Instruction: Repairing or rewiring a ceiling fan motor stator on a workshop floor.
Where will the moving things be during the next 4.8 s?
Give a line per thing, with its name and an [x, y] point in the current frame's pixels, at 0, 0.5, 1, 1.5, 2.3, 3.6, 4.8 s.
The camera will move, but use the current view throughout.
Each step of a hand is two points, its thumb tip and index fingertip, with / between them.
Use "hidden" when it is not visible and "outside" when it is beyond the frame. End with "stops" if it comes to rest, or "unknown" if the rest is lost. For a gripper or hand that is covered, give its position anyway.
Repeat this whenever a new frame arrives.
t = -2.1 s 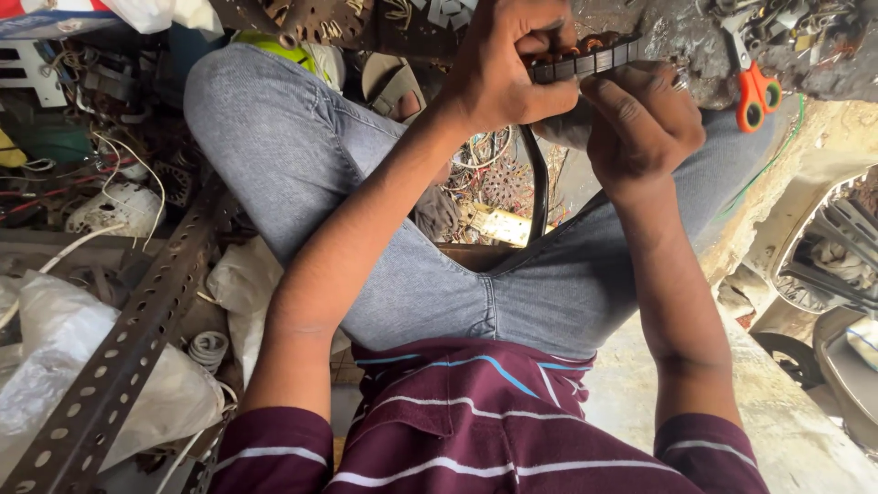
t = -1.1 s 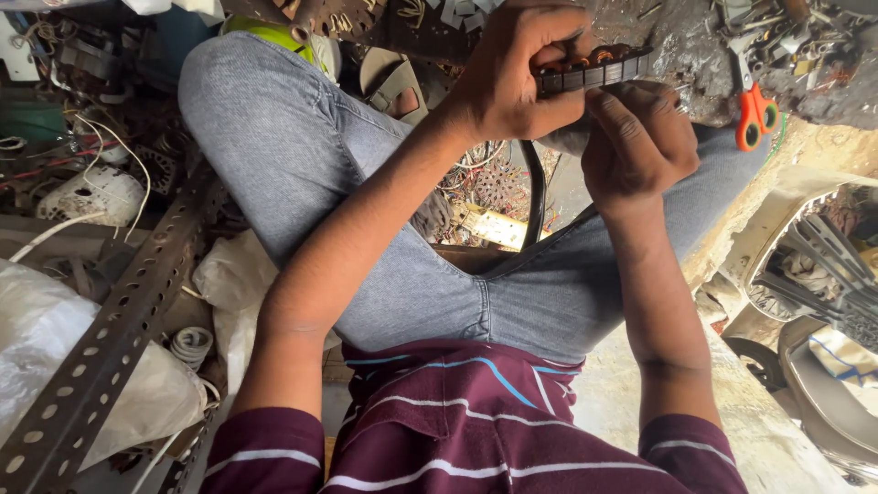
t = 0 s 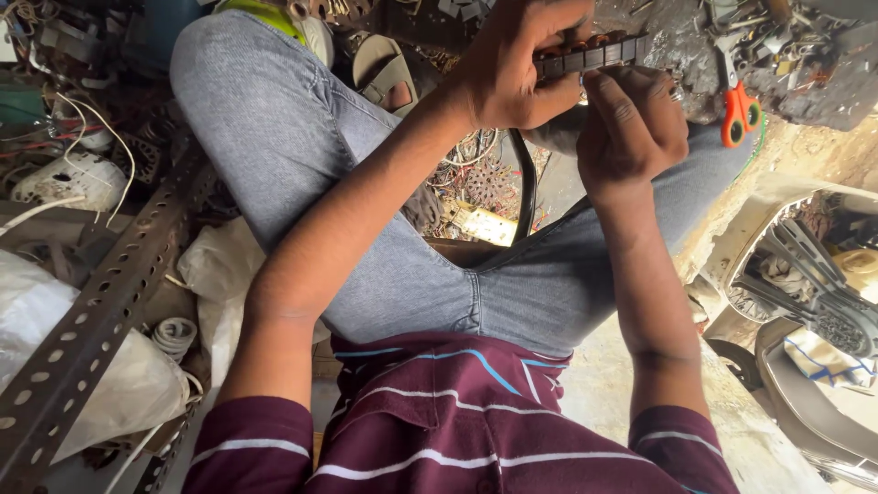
ceiling fan stator with copper windings: [590, 55] [586, 58] [580, 52] [577, 48] [581, 48] [603, 44] [607, 31]
small white insulation strip: [582, 85] hidden hidden hidden [641, 67] [601, 69] [603, 64]
left hand: [571, 76]/[579, 34] [563, 77]/[571, 38] [576, 63]/[563, 36] [577, 62]/[570, 31] [578, 65]/[574, 32] [585, 67]/[588, 35] [590, 53]/[598, 11]
right hand: [597, 80]/[591, 73] [597, 80]/[591, 72] [603, 68]/[603, 67] [609, 61]/[604, 60] [642, 77]/[650, 75] [615, 76]/[617, 76] [616, 63]/[617, 62]

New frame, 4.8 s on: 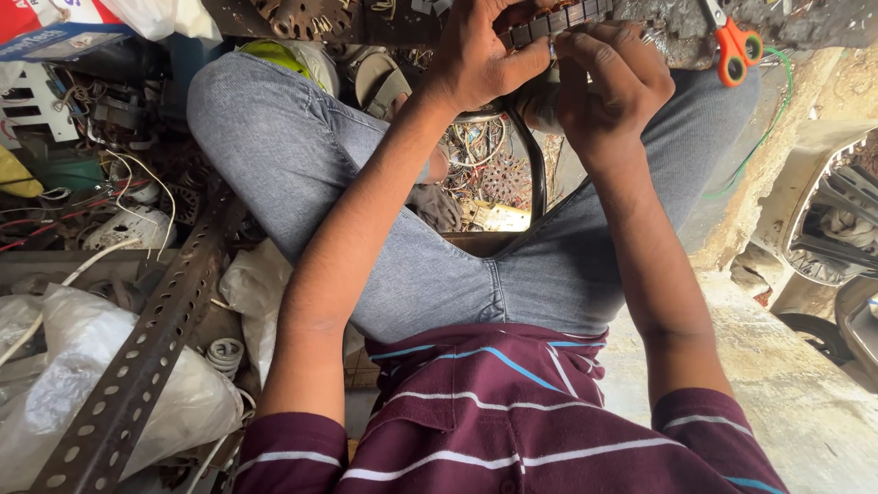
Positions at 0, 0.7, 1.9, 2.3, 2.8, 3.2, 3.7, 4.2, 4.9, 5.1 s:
ceiling fan stator with copper windings: [556, 22] [555, 20] [539, 32] [526, 36] [544, 45] [556, 35] [554, 34] [555, 35] [562, 36] [568, 30]
left hand: [545, 44]/[543, 6] [543, 44]/[538, 13] [535, 55]/[525, 32] [525, 54]/[523, 19] [539, 73]/[528, 25] [545, 72]/[538, 20] [547, 80]/[543, 33] [549, 77]/[534, 39] [546, 68]/[539, 27] [550, 54]/[555, 9]
right hand: [565, 45]/[564, 42] [564, 54]/[555, 36] [563, 62]/[549, 46] [549, 60]/[555, 45] [551, 74]/[593, 43] [555, 67]/[599, 44] [555, 69]/[598, 63] [556, 63]/[594, 52] [561, 59]/[595, 42] [560, 48]/[593, 42]

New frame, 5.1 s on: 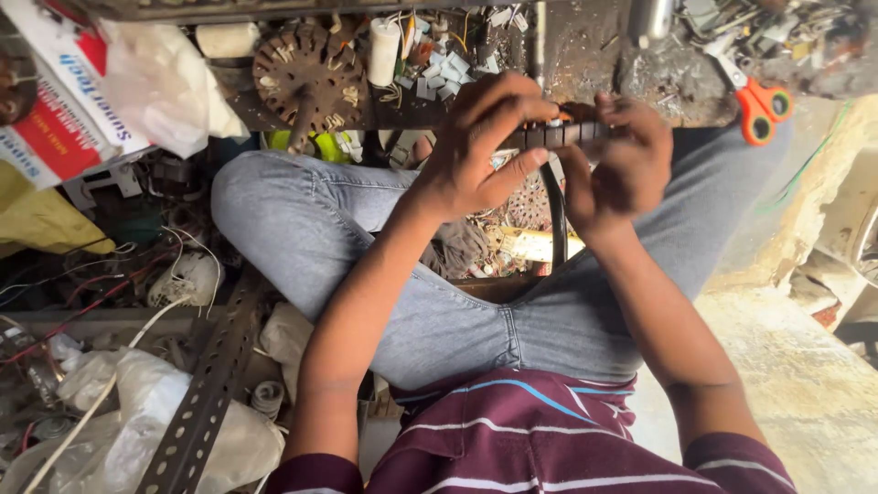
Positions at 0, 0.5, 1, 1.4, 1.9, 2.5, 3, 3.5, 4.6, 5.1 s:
ceiling fan stator with copper windings: [560, 132] [547, 135] [544, 137] [542, 137] [540, 141] [549, 144] [540, 153] [549, 121] [555, 134] [555, 134]
small white insulation strip: hidden hidden hidden hidden hidden hidden [523, 190] [500, 150] [551, 209] [572, 166]
left hand: [545, 151]/[545, 113] [537, 150]/[539, 123] [531, 159]/[528, 119] [428, 111]/[419, 109] [442, 105]/[429, 106] [443, 121]/[435, 117] [523, 197]/[514, 196] [503, 166]/[514, 157] [549, 232]/[537, 222] [535, 182]/[511, 167]
right hand: [556, 140]/[588, 135] [548, 140]/[560, 145] [548, 137]/[562, 147] [563, 145]/[587, 142] [571, 137]/[594, 124] [576, 142]/[604, 117] [577, 157]/[614, 124] [598, 119]/[591, 91] [551, 203]/[568, 188] [579, 172]/[585, 166]

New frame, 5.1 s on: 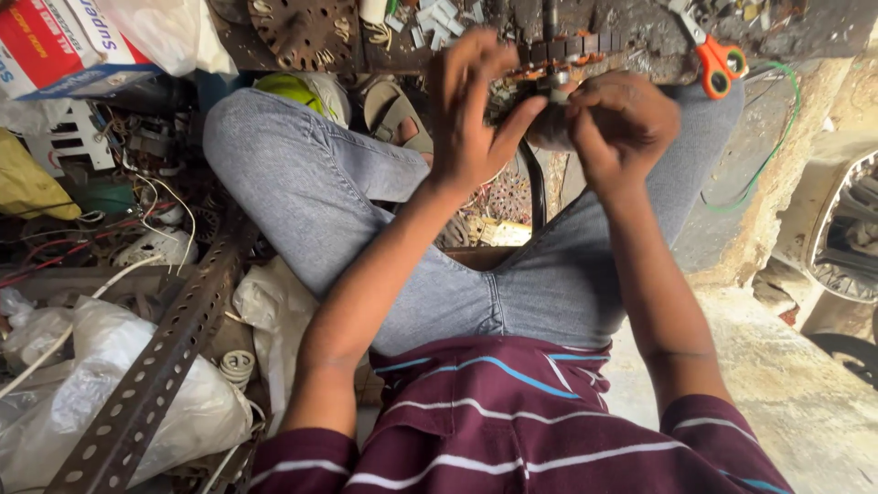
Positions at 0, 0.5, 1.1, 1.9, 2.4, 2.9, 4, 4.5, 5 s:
small white insulation strip: [572, 96] [573, 89] [575, 80] [579, 76] [577, 76] [575, 75] [583, 74] hidden hidden
left hand: [539, 94]/[517, 76] [557, 76]/[539, 47] [560, 79]/[547, 48] [566, 76]/[555, 52] [563, 78]/[560, 46] [563, 76]/[562, 41] [570, 77]/[567, 38] [547, 76]/[545, 49] [578, 80]/[567, 50]
right hand: [577, 104]/[584, 94] [589, 69]/[596, 69] [590, 85]/[588, 85] [605, 75]/[602, 78] [610, 72]/[603, 81] [597, 80]/[589, 74] [607, 73]/[606, 75] [648, 41]/[659, 9] unknown

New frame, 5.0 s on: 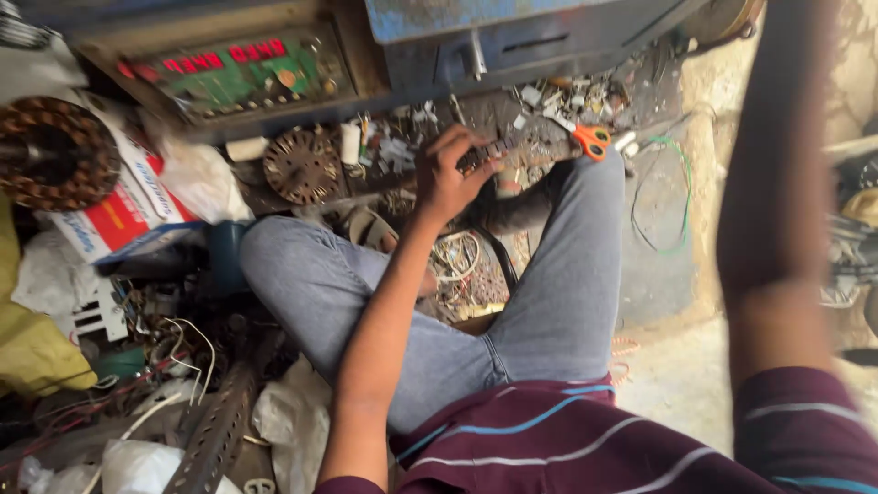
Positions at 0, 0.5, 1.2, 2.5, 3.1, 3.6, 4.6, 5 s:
ceiling fan stator with copper windings: [483, 155] [473, 148] [471, 140] [474, 142] [484, 143] stops
blue-handled screwdriver: hidden hidden [550, 142] [529, 159] [581, 102] [567, 105] [539, 112] [539, 112]
left hand: [499, 161]/[483, 143] [490, 159]/[472, 137] [485, 155]/[466, 133] [484, 156]/[468, 134] [495, 152]/[476, 131] [475, 162]/[473, 124] [474, 160]/[468, 141] [481, 160]/[468, 143]

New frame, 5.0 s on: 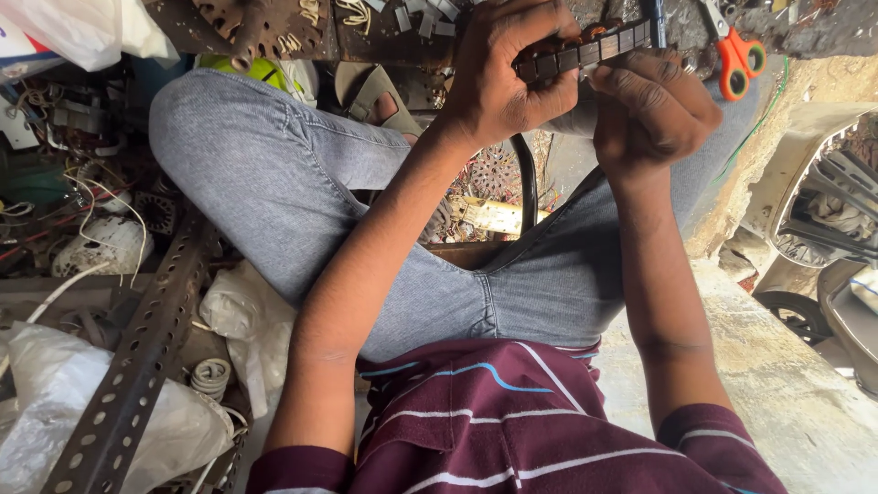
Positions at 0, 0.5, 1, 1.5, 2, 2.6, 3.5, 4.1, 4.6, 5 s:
ceiling fan stator with copper windings: [583, 52] [583, 46] [579, 42] [575, 52] [581, 72] [597, 65] [604, 47] [593, 57] [611, 78] [627, 68]
left hand: [570, 74]/[563, 42] [572, 64]/[571, 29] [573, 61]/[568, 23] [560, 73]/[552, 38] [573, 98]/[565, 58] [598, 104]/[583, 50] [593, 80]/[587, 32] [532, 62]/[542, 1] [476, 49]/[464, 47] [503, 67]/[498, 73]
right hand: [602, 69]/[603, 73] [603, 68]/[599, 64] [596, 72]/[588, 57] [592, 78]/[584, 64] [599, 86]/[632, 83] [606, 95]/[648, 88] [607, 64]/[631, 72] [619, 65]/[640, 64] [641, 81]/[676, 64] [660, 109]/[714, 92]

